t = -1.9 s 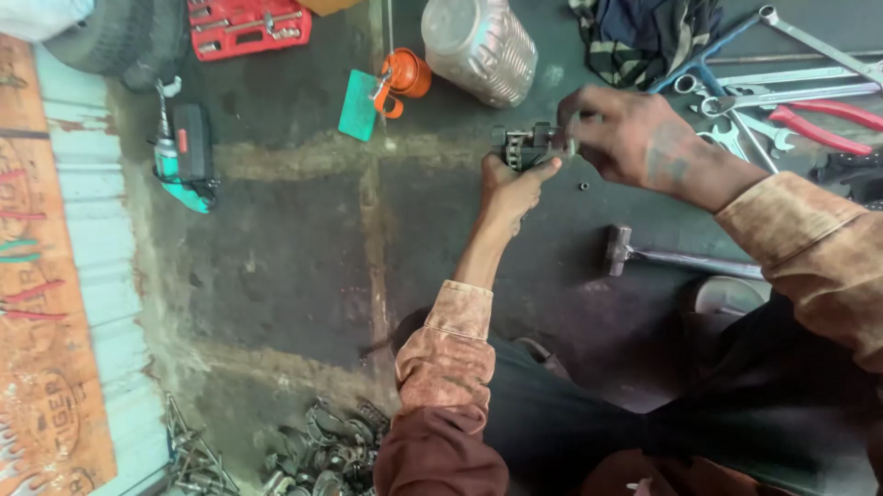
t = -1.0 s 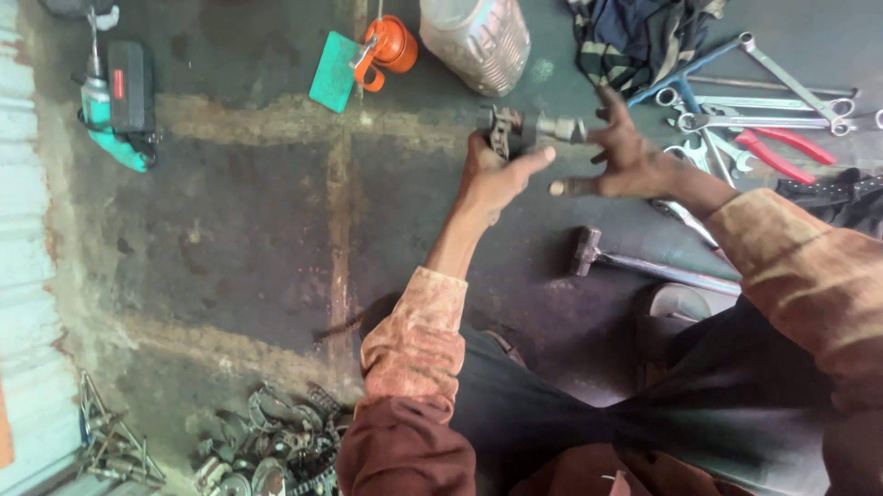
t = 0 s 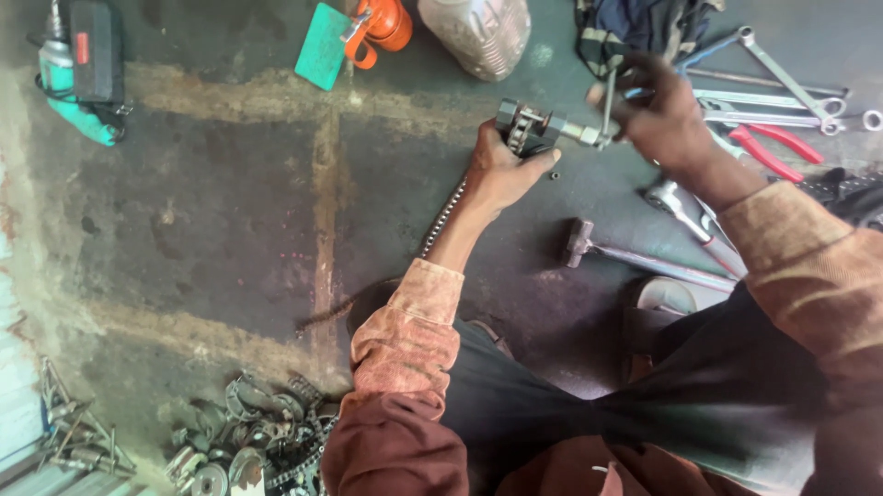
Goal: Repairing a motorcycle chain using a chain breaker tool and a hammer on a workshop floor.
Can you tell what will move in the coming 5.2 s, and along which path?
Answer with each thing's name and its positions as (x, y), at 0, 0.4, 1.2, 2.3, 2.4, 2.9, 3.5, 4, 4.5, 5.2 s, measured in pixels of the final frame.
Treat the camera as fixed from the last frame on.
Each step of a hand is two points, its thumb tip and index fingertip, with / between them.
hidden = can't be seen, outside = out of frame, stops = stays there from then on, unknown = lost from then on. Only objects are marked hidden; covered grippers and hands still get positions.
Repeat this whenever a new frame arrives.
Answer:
steel chain breaker tool: (544, 127) (537, 117) (534, 112) (535, 110) (537, 109) (545, 113) (528, 108) (534, 111) (549, 116) (578, 81)
left hand: (555, 152)/(531, 131) (544, 143)/(529, 129) (541, 142)/(517, 126) (544, 140)/(513, 124) (544, 139)/(519, 122) (545, 141)/(509, 123) (548, 126)/(541, 116) (558, 129)/(553, 125) (571, 137)/(554, 127) (566, 110)/(559, 111)
right hand: (603, 116)/(619, 56) (582, 154)/(578, 61) (574, 164)/(577, 56) (571, 184)/(565, 77) (560, 181)/(569, 90) (619, 57)/(629, 27) (565, 172)/(566, 69) (576, 119)/(570, 74) (571, 151)/(563, 112) (578, 105)/(600, 72)

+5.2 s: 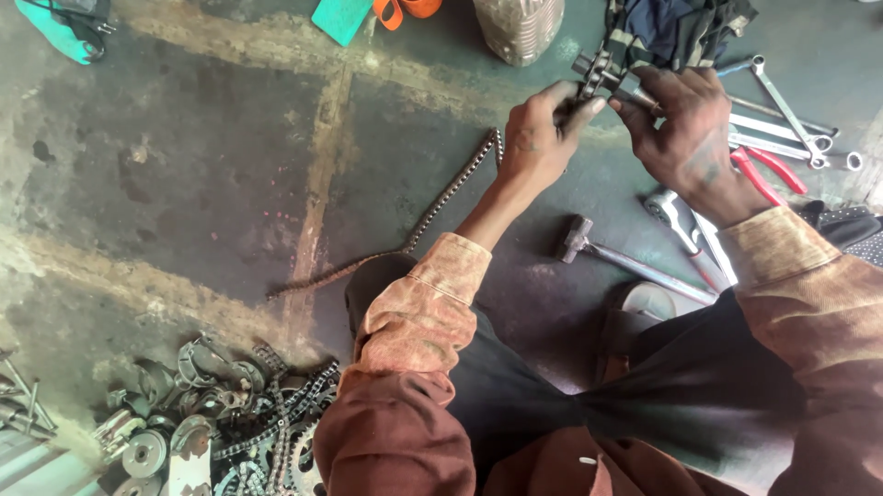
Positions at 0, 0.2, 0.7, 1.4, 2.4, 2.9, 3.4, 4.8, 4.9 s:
steel chain breaker tool: (617, 81) (614, 77) (619, 69) (618, 88) (599, 96) (605, 118) (595, 105) (633, 128) (626, 138)
left hand: (601, 107)/(590, 108) (596, 101)/(582, 104) (598, 85)/(591, 79) (608, 98)/(582, 70) (600, 104)/(575, 76) (584, 129)/(586, 76) (573, 125)/(579, 106) (591, 102)/(579, 89) (592, 107)/(581, 95)
right hand: (613, 105)/(640, 75) (620, 98)/(640, 80) (613, 96)/(640, 68) (613, 113)/(647, 121) (608, 132)/(618, 65) (606, 158)/(628, 78) (591, 139)/(612, 158) (644, 159)/(649, 161) (639, 159)/(652, 173)

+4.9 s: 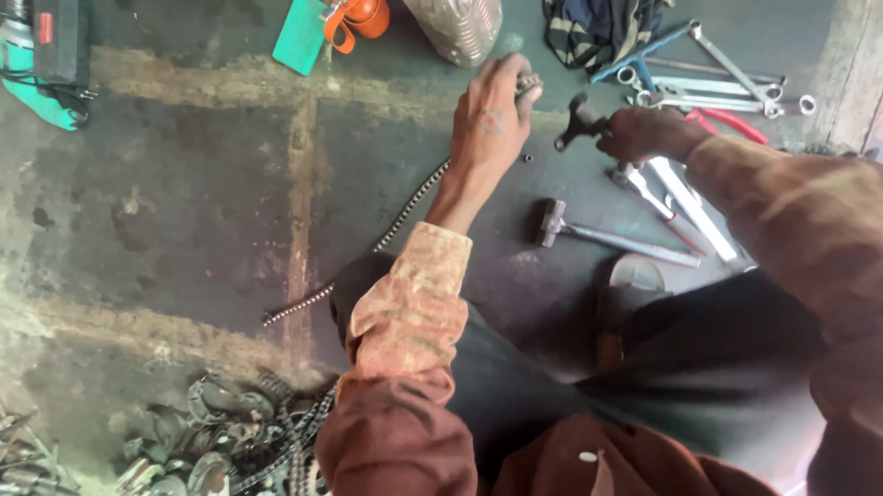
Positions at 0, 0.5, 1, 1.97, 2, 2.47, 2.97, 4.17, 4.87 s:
steel chain breaker tool: (584, 121) (552, 120) (558, 111) (570, 91) stops
long rusty motorcycle chain: (417, 197) (260, 337) (485, 118) (469, 204) (463, 201) (380, 165) (360, 166) (386, 155) (386, 153)
left hand: (536, 87)/(524, 77) (498, 151)/(479, 127) (511, 123)/(506, 106) (457, 210)/(456, 201) (451, 206)/(447, 202) (359, 181)/(361, 170) (482, 134)/(489, 112) (497, 147)/(499, 148) (495, 156)/(500, 152)
right hand: (600, 140)/(615, 152) (562, 143)/(580, 142) (522, 143)/(517, 106) (631, 107)/(635, 98) (631, 113)/(634, 104) (635, 110)/(647, 108) (639, 90)/(642, 75) (558, 135)/(557, 130) (558, 134)/(557, 126)

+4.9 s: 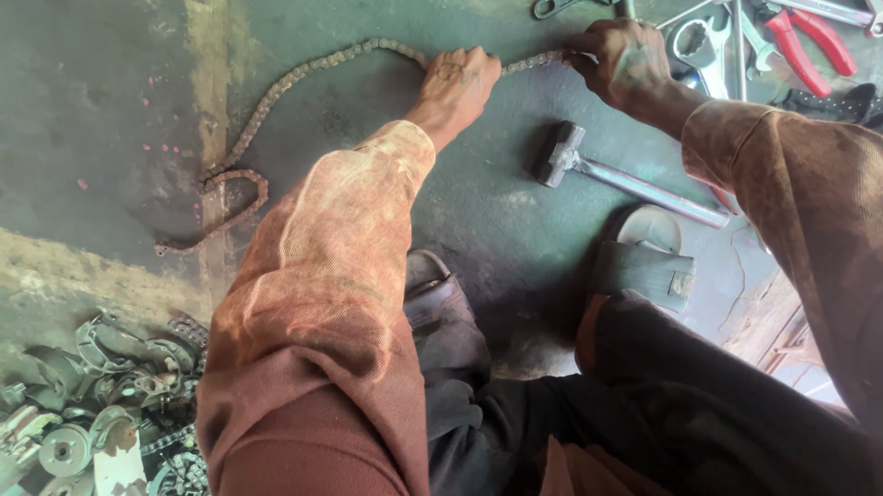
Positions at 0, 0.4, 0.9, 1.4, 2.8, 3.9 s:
long rusty motorcycle chain: (324, 62) (327, 62) (336, 70) (335, 67) (319, 81) (315, 102)
small sledge hammer with metal handle: (614, 178) (614, 178) (614, 178) (614, 178) (617, 56) (603, 67)
left hand: (478, 79)/(485, 73) (477, 85)/(483, 77) (541, 88)/(531, 61) (541, 75)/(528, 59) (538, 73)/(536, 61) (556, 80)/(549, 70)
right hand: (568, 61)/(568, 48) (565, 65)/(566, 52) (561, 68)/(564, 55) (559, 71)/(558, 57) (585, 79)/(607, 68) (569, 87)/(578, 53)

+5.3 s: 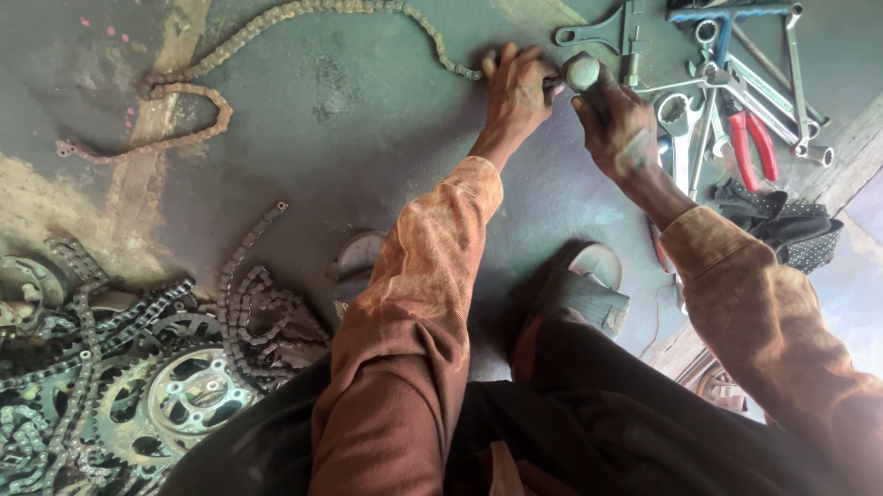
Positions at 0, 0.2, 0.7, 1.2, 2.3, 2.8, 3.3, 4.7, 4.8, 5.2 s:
long rusty motorcycle chain: (304, 8) (305, 8) (309, 7) (279, 19) (245, 34) (247, 32) (260, 25) (233, 50) (229, 53) (223, 57)
left hand: (557, 90)/(553, 79) (558, 91)/(554, 78) (558, 90)/(553, 80) (553, 84)/(551, 75) (556, 89)/(552, 76) (556, 89)/(553, 75) (556, 88)/(553, 75) (525, 92)/(540, 71) stops
right hand: (577, 104)/(594, 84) (578, 102)/(597, 69) (578, 106)/(596, 93) (573, 101)/(593, 78) (573, 101)/(593, 67) (573, 101)/(593, 68) (581, 98)/(604, 67) (574, 99)/(594, 71) (572, 99)/(589, 80) (570, 100)/(587, 76)

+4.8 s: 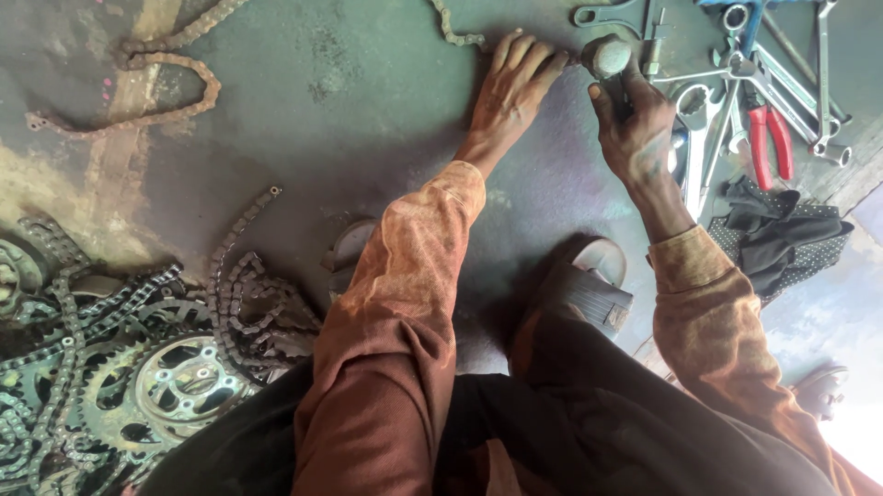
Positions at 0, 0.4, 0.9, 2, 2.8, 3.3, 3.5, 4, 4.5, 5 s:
steel chain breaker tool: (643, 19) (643, 19) (643, 19) (643, 19) (656, 4) (869, 14) (740, 35) (644, 43) (678, 54) (657, 34)
long rusty motorcycle chain: (223, 10) (217, 14) (218, 13) outside (476, 42) stops
small sledge hammer with metal handle: (620, 85) (613, 86) (613, 90) (604, 174) (602, 188) stops
left hand: (540, 75)/(560, 52) (538, 75)/(561, 50) (536, 77)/(560, 52) (536, 78)/(565, 51) (626, 26)/outside unknown
right hand: (591, 88)/(611, 68) (590, 89)/(610, 63) (591, 93)/(609, 80) (584, 162)/(607, 124) (638, 38)/(663, 29) (845, 73)/(811, 61) (718, 123)/(723, 86) (646, 116)/(621, 97) (619, 132)/(587, 141) (718, 84)/(634, 81)

